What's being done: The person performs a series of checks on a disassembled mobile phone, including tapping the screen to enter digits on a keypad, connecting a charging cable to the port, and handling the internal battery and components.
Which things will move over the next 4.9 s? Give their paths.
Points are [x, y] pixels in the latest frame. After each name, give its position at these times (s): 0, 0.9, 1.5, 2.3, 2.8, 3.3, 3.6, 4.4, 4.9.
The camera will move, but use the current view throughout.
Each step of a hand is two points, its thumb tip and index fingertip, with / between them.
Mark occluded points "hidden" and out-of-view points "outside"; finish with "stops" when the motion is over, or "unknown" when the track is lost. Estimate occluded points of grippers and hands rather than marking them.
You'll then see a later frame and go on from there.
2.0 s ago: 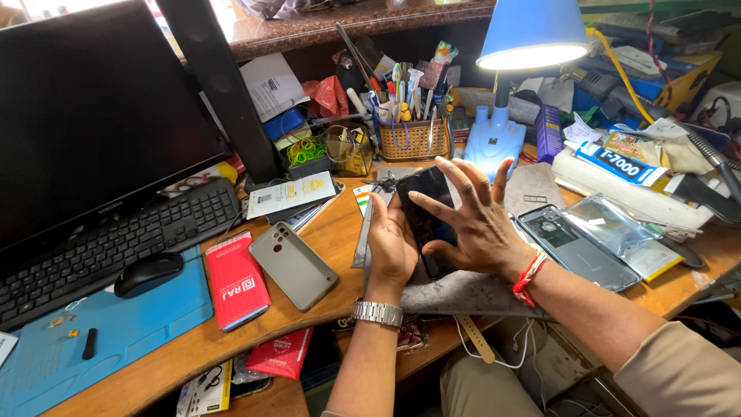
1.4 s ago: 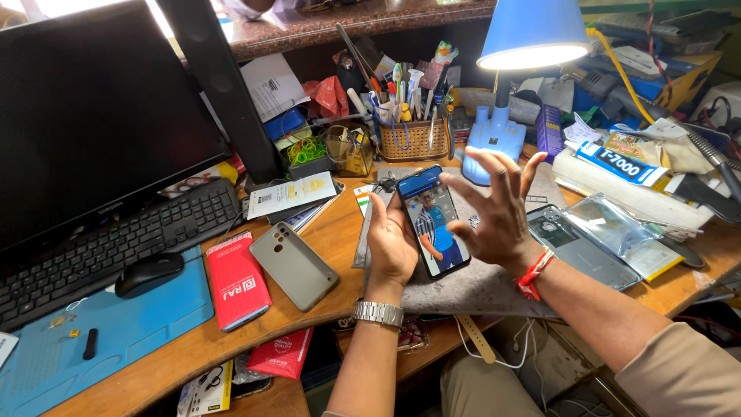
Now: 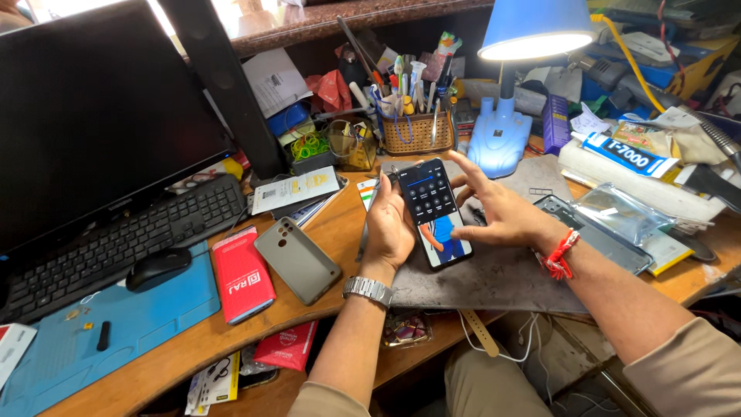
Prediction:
left hand: [378, 174]/[421, 165] [374, 185]/[416, 176] [388, 185]/[421, 175] stops
right hand: [453, 237]/[451, 153] [454, 211]/[458, 146] [469, 179]/[488, 127] [457, 198]/[454, 154] [453, 226]/[432, 184] stops

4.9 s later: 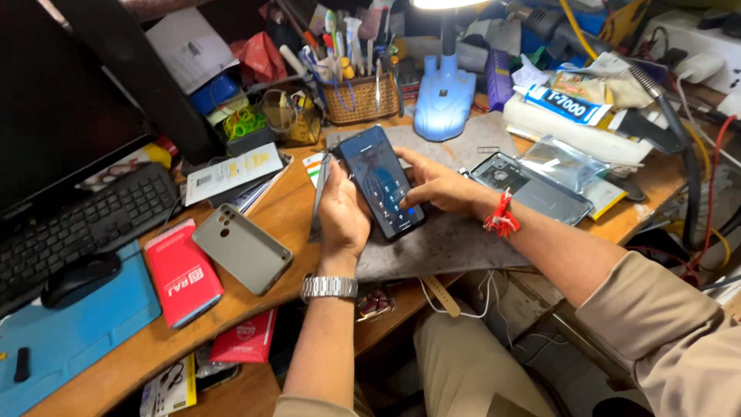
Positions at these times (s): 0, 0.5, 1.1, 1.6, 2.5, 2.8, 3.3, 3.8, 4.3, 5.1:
right hand: [405, 204]/[379, 157] [405, 207]/[380, 157] [392, 191]/[380, 160] [387, 193]/[386, 159] [395, 188]/[386, 159] [396, 192]/[386, 157] [396, 202]/[386, 159] [402, 224]/[384, 157] [415, 219]/[388, 155] [422, 216]/[389, 156]

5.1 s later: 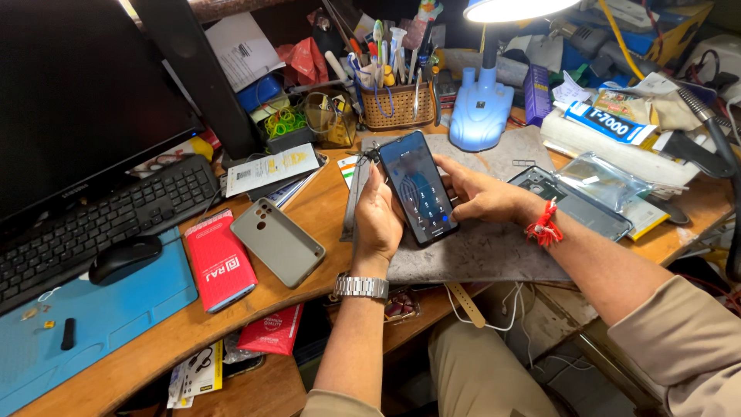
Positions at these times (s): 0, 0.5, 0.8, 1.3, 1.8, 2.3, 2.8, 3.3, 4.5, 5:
black smartphone: [417, 188] [417, 190] [416, 190] [417, 188] [417, 191] [419, 210] [417, 221] [431, 181] [417, 205] [416, 204]
left hand: [369, 165]/[401, 150] [368, 165]/[401, 149] [367, 164]/[401, 149] [367, 165]/[401, 149] [367, 165]/[401, 150] [370, 185]/[405, 170] [368, 196]/[403, 182] [383, 154]/[417, 138] [369, 182]/[402, 167] [368, 183]/[401, 167]
right hand: [454, 219]/[423, 159] [448, 217]/[421, 163] [446, 216]/[421, 162] [446, 218]/[420, 160] [446, 219]/[421, 163] [444, 234]/[419, 179] [447, 234]/[415, 193] [460, 196]/[430, 156] [443, 248]/[424, 170] [443, 245]/[425, 168]

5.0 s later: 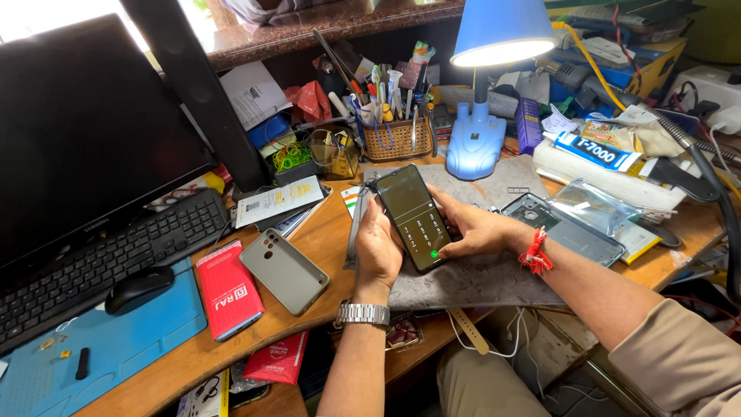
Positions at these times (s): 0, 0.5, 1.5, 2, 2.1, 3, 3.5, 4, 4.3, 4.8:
black smartphone: [413, 218] [412, 217] [417, 216] [416, 213] [414, 216] [519, 238] [523, 238] [454, 221] [443, 227] [440, 226]
left hand: [365, 197]/[398, 182] [365, 198]/[399, 183] [400, 204]/[399, 186] [408, 204]/[406, 184] [404, 199]/[410, 189] [498, 205]/[507, 205] [501, 206]/[510, 207] [433, 188]/[444, 188] [415, 195]/[429, 189] [407, 201]/[429, 196]
right hand: [441, 257]/[421, 184] [441, 255]/[420, 185] outside outside outside [575, 303]/[584, 291] [584, 305]/[594, 291] outside outside outside

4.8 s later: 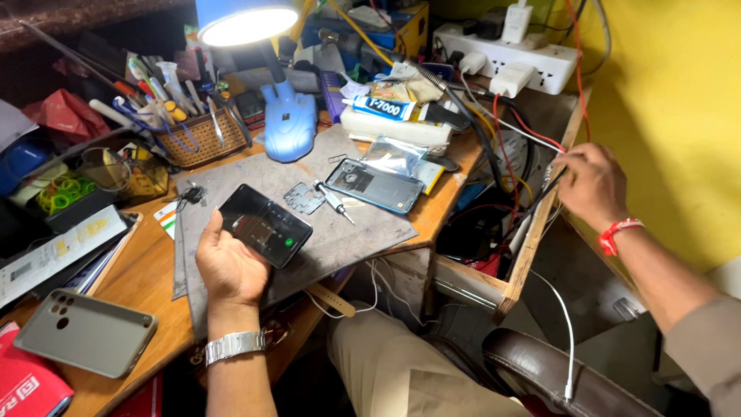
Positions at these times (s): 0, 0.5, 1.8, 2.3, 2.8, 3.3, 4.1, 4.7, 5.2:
black charging cable: [548, 189] [549, 193] [603, 211] [629, 247] [563, 181] [547, 177] [495, 188] [456, 230] [435, 230]
right hand: [571, 173]/[558, 167] [484, 259]/[485, 251] [604, 211]/[601, 200] [509, 230]/[507, 230] [483, 254]/[482, 243] [501, 252]/[492, 240] [528, 186]/[508, 184] [319, 262]/[318, 252] [306, 260]/[309, 250]

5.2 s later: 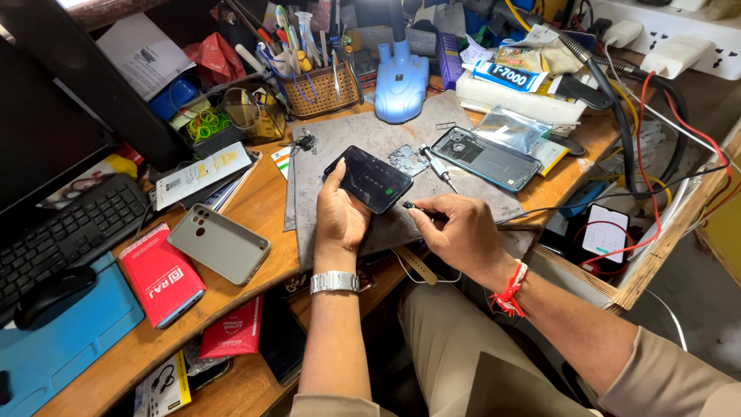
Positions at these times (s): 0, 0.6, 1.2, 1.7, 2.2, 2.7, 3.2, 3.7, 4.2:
black smartphone: [369, 180] [363, 173] [360, 171] [371, 167] [387, 174] [391, 179] stops
black charging cable: [562, 207] [574, 198] [578, 199] [572, 203] [544, 243] [536, 238] [542, 239] [512, 249] [501, 251]
left hand: [339, 162]/[356, 155] [357, 173]/[348, 152] [362, 172]/[342, 149] [370, 168]/[352, 144] [362, 160]/[373, 150] [343, 159]/[382, 148] [338, 160]/[380, 147] stops
right hand: [414, 213]/[417, 205] [411, 207]/[416, 204] [410, 206]/[416, 204] [423, 206]/[426, 200] [436, 261]/[446, 239] [470, 370]/[463, 366] [485, 309]/[451, 297] [404, 132]/[382, 139] [444, 137]/[439, 146]

